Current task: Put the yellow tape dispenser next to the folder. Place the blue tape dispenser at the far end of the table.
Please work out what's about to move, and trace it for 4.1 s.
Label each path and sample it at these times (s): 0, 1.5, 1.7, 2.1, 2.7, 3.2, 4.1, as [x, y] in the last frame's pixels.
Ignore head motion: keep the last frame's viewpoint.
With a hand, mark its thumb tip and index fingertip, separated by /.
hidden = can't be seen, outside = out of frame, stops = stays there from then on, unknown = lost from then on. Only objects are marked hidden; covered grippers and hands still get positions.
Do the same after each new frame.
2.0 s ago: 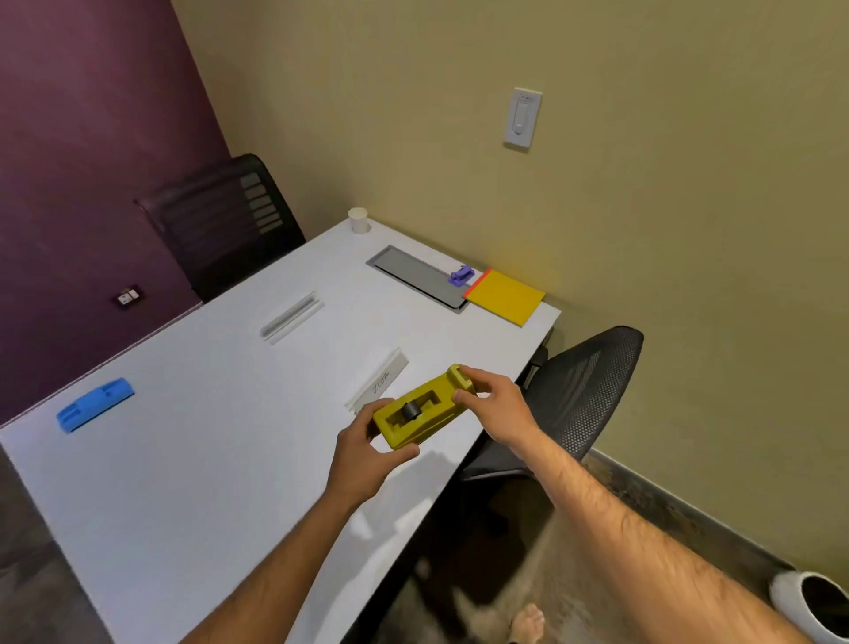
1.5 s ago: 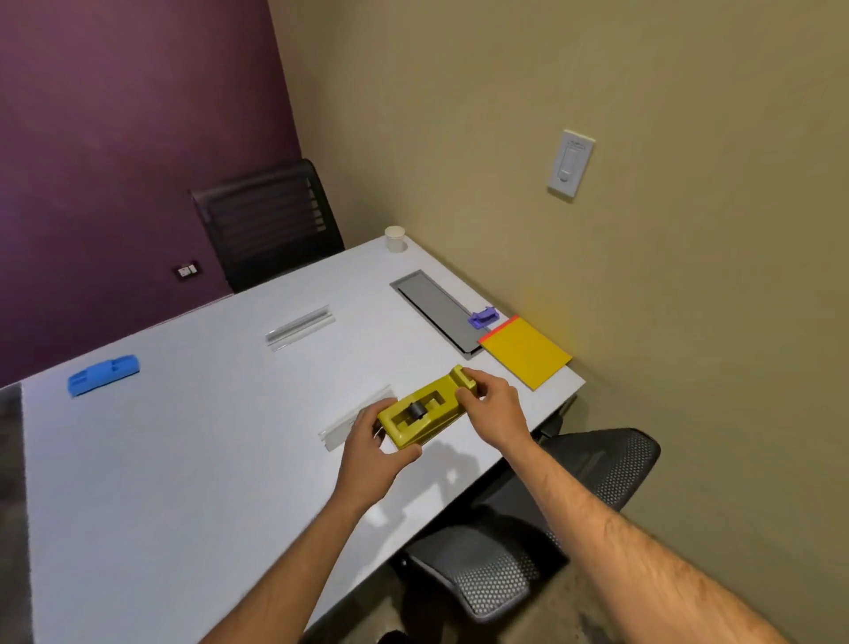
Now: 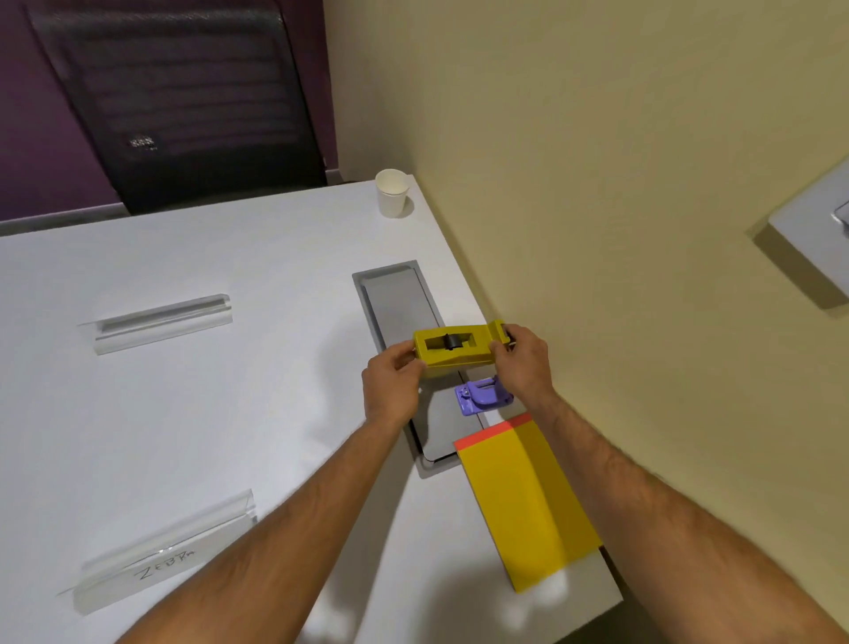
left hand: [417, 364]/[420, 343] [184, 601]/[166, 515] outside unknown
right hand: [498, 343]/[495, 339] [219, 523]/[230, 451] outside unknown

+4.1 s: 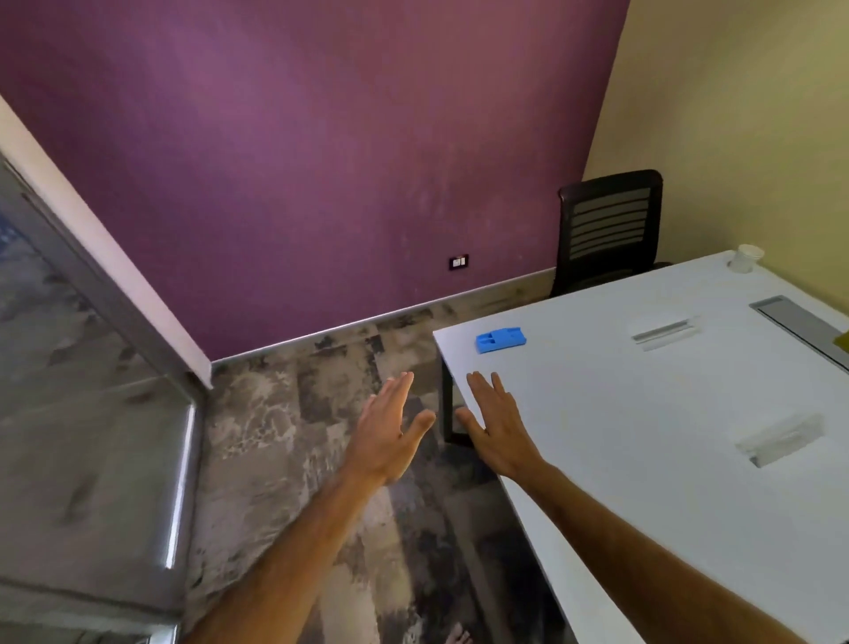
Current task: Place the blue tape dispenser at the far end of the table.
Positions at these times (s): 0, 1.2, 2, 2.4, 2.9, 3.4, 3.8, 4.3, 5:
blue tape dispenser: [500, 340] [500, 340] [500, 340] [497, 341] [500, 334] [525, 264] [557, 218] [617, 210] [729, 226]
left hand: [430, 404]/[408, 367] [457, 275]/[470, 260] [499, 304]/[525, 306] [505, 323]/[527, 333] [506, 320]/[524, 328] [527, 247]/[544, 245] [562, 203]/[573, 201] [619, 193]/[631, 193] [733, 205]/[744, 209]
right hand: [456, 404]/[467, 368] [467, 293]/[497, 287] [485, 324]/[509, 336] [479, 324]/[500, 346] [485, 322]/[496, 330] [505, 255]/[522, 257] [538, 215]/[558, 204] [596, 204]/[620, 209] [710, 223]/[737, 228]

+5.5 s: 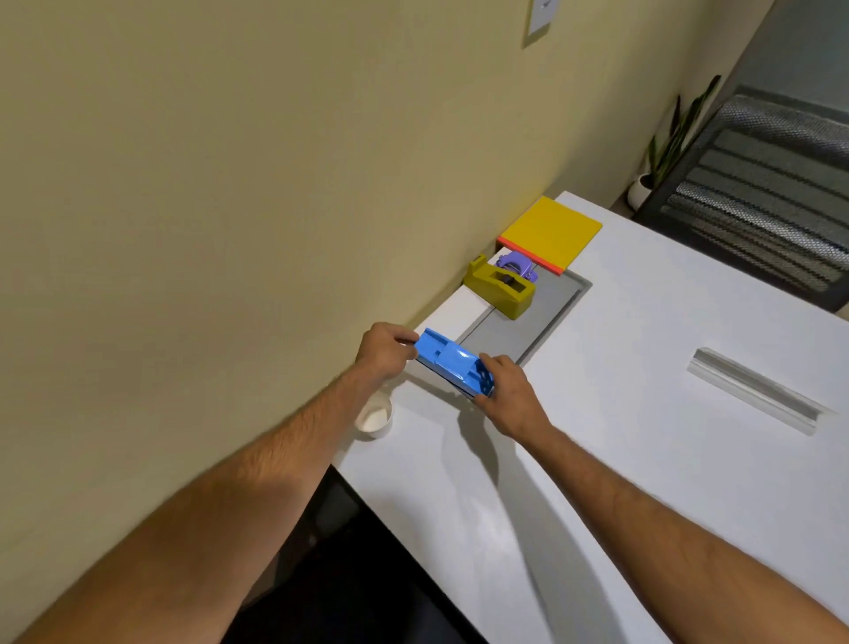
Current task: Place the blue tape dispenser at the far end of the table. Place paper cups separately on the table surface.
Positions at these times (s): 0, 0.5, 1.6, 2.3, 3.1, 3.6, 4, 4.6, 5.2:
blue tape dispenser: [454, 363] [436, 352] stops
white paper cup: [373, 416] [373, 416] [373, 416] [367, 416] [433, 541] outside outside outside [805, 636]
white paper cup: [374, 422] [374, 422] [374, 422] [366, 425] [436, 586] outside outside outside outside
left hand: [409, 355]/[414, 340] [401, 348]/[405, 338] [333, 415]/[333, 389] [371, 442]/[356, 408] outside/[429, 562] outside outside outside outside
right hand: [477, 396]/[477, 365] [453, 374]/[456, 353] [414, 408]/[420, 368] [362, 435]/[381, 396] outside outside outside outside outside

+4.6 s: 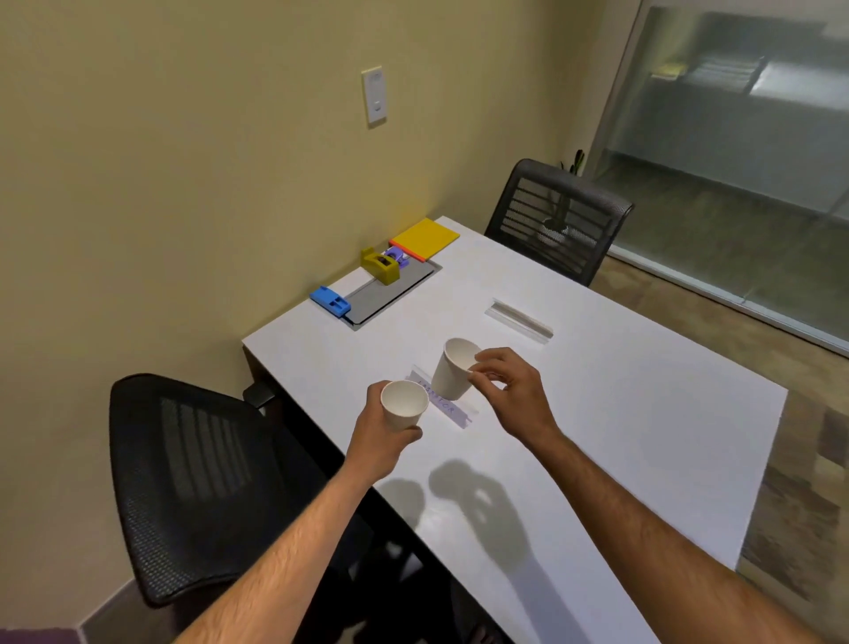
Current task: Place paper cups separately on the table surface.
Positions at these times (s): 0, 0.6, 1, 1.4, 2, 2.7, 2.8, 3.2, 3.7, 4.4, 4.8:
white paper cup: [455, 368] [493, 422] [495, 440] stops
white paper cup: [403, 405] [428, 404] [427, 420] [439, 428] [544, 507] outside outside outside outside [809, 253] [747, 265]
left hand: [416, 438]/[396, 391] [441, 431]/[419, 391] [441, 447]/[419, 405] [453, 458]/[433, 411] [549, 551]/[549, 479] outside outside outside outside [830, 254]/[788, 252] [756, 269]/[726, 271]
right hand: [474, 377]/[471, 378] [508, 421]/[505, 424] [509, 439]/[506, 442] [515, 438]/[511, 428] [569, 545]/[560, 519] outside outside outside outside [820, 251]/[812, 255] [760, 261]/[756, 264]

